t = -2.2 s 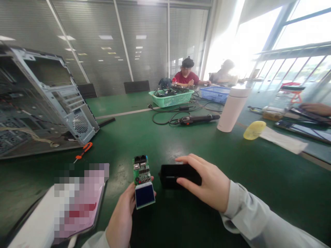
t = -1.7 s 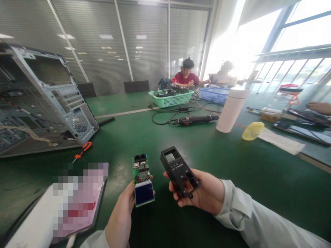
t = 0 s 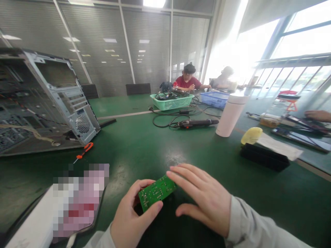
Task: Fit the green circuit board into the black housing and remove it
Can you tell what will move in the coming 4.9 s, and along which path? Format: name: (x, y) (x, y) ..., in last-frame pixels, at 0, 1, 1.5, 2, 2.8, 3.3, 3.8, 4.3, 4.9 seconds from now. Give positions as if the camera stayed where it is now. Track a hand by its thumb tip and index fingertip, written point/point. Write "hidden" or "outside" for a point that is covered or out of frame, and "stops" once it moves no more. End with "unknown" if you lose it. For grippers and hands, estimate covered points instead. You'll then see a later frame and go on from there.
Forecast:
green circuit board with display: (157, 192) (187, 177) (275, 145) (260, 146) (278, 154) (173, 178) (169, 171) (171, 180) (170, 184)
black plastic housing: (264, 157) (264, 157) (264, 157) (264, 157) (276, 160) (172, 179) (167, 181) (171, 183) (171, 185)
left hand: (160, 201)/(156, 187) (141, 179)/(153, 181) (141, 180)/(153, 181) (141, 182)/(154, 183) (142, 183)/(154, 184) (154, 191)/(152, 177) (151, 195)/(153, 177) (150, 196)/(151, 175) (154, 195)/(155, 184)
right hand: (174, 210)/(167, 172) (184, 163)/(179, 177) (272, 148)/(271, 140) (258, 149)/(257, 143) (275, 164)/(276, 150) (183, 184)/(176, 171) (171, 180)/(174, 177) (171, 173)/(166, 195) (173, 192)/(170, 175)

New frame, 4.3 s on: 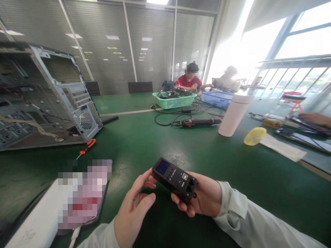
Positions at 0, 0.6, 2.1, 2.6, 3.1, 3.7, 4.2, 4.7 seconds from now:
green circuit board with display: (174, 177) (173, 181) (146, 176) (152, 185) (146, 178) (145, 175) (146, 178) (161, 187)
black plastic housing: (175, 180) (176, 182) (182, 179) (184, 180) (185, 173) (259, 158) (267, 157) (269, 157)
left hand: (153, 192)/(154, 171) (157, 191)/(158, 181) (139, 181)/(143, 172) (150, 180)/(160, 186) (138, 176)/(153, 178) (140, 175)/(148, 176) (138, 172)/(152, 178) (162, 194)/(156, 184)
right hand: (174, 170)/(169, 191) (177, 189)/(174, 172) (177, 194)/(176, 155) (182, 171)/(181, 163) (179, 165)/(170, 183) (255, 160)/(256, 151) (268, 156)/(276, 146) (206, 182)/(199, 163)

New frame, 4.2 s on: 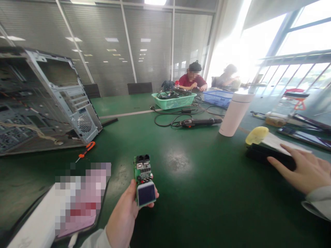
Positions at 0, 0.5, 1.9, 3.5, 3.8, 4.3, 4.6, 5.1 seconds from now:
green circuit board with display: (145, 181) (160, 191) (168, 198) (268, 142) (276, 148) (272, 149) (270, 150) (265, 152)
left hand: (136, 176)/(151, 181) (161, 198)/(155, 187) (157, 203)/(154, 177) (150, 193)/(153, 182) (149, 192)/(154, 184) (148, 193)/(154, 185) (149, 193)/(155, 185) (150, 194)/(154, 185)
right hand: (271, 156)/(279, 146) (206, 186)/(198, 166) (165, 170)/(152, 203) (265, 131)/(268, 137) (271, 149)/(271, 143) unknown

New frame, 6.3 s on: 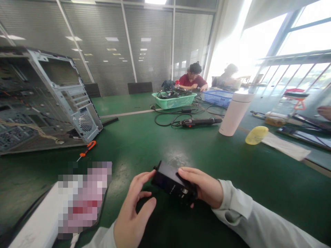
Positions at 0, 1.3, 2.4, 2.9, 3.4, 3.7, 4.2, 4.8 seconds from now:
green circuit board with display: (174, 187) (171, 183) (163, 191) (145, 181) (144, 180) (144, 179) (146, 180) (143, 172)
black plastic housing: (175, 184) (173, 184) (184, 181) (178, 175) (185, 171) (178, 176) (245, 157) (271, 157)
left hand: (152, 195)/(155, 174) (155, 191)/(156, 183) (156, 201)/(155, 183) (135, 179)/(146, 179) (137, 177)/(149, 178) (136, 176)/(148, 178) (135, 180)/(146, 179) (136, 170)/(145, 175)
right hand: (173, 169)/(175, 183) (171, 195)/(168, 168) (172, 200)/(170, 165) (179, 183)/(173, 162) (181, 163)/(170, 175) (178, 169)/(166, 183) (241, 160)/(241, 150) (261, 157)/(266, 144)

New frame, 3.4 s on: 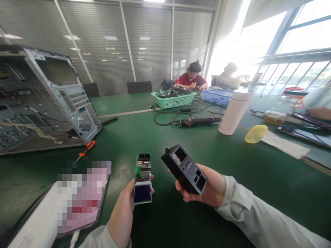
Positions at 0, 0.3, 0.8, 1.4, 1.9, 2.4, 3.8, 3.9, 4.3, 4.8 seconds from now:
green circuit board with display: (143, 179) (144, 179) (145, 180) (142, 171) (154, 186) (167, 195) (280, 148) (280, 150) (291, 154) (279, 152)
black plastic housing: (184, 170) (178, 175) (244, 156) (270, 155) (277, 159) (277, 159) (277, 159) (277, 159) (288, 160) (276, 156)
left hand: (137, 177)/(149, 178) (136, 176)/(147, 178) (134, 179)/(146, 178) (135, 170)/(144, 175) (160, 193)/(152, 183) (147, 189)/(154, 182) (146, 180)/(155, 181) stops
right hand: (181, 163)/(170, 175) (178, 168)/(165, 182) (241, 158)/(240, 149) (260, 155)/(265, 142) (190, 185)/(183, 165) (161, 200)/(165, 191) (278, 153)/(275, 146) (278, 155)/(275, 148) (292, 161)/(287, 154) (265, 161)/(266, 149)

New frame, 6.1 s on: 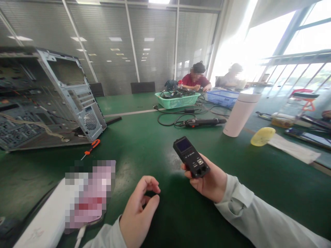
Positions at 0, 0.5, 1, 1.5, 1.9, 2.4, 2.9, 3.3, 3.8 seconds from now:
green circuit board with display: (190, 156) (176, 163) (174, 182) (172, 184) (172, 189) (156, 182) (150, 177) (146, 174) (145, 174)
black plastic housing: (191, 158) (175, 171) (176, 183) (181, 183) (186, 186) (184, 177) (187, 167) (184, 171) (246, 160)
left hand: (159, 194)/(158, 187) (153, 188)/(148, 169) (159, 189)/(160, 178) (156, 190)/(158, 181) (164, 199)/(164, 181) (146, 175)/(152, 176) (143, 169)/(149, 176) (138, 169)/(147, 177) (137, 168)/(147, 177)
right hand: (190, 149)/(182, 160) (180, 174)/(178, 167) (174, 202)/(172, 174) (172, 197)/(173, 174) (174, 208)/(172, 166) (181, 193)/(177, 157) (188, 157)/(184, 159) (183, 163)/(172, 175) (243, 162)/(240, 150)

